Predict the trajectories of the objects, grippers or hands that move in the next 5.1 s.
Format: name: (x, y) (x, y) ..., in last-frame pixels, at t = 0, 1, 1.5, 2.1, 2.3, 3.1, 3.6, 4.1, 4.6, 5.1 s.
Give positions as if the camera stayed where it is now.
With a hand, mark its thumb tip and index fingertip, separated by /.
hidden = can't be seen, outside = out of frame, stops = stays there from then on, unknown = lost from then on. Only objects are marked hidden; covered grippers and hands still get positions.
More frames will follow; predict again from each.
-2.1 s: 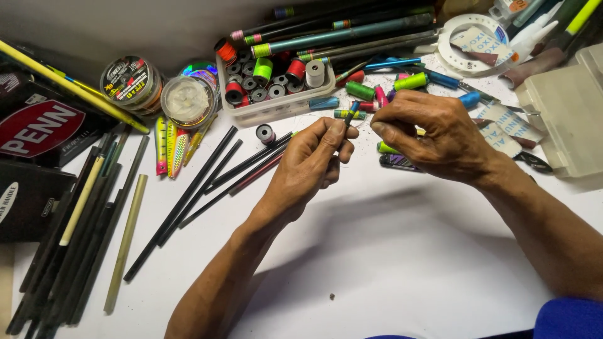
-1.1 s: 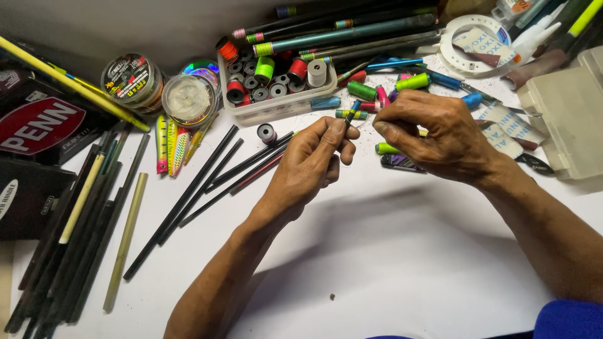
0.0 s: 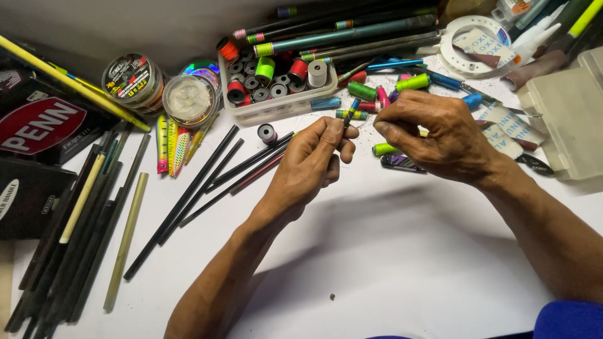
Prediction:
left hand: (339, 121)/(358, 136) (340, 122)/(357, 137) (340, 122)/(359, 137) (341, 122)/(360, 138) (347, 127)/(356, 138) (347, 127)/(336, 134) (344, 124)/(341, 136) (342, 123)/(357, 139) (344, 124)/(356, 139) (350, 126)/(349, 139)

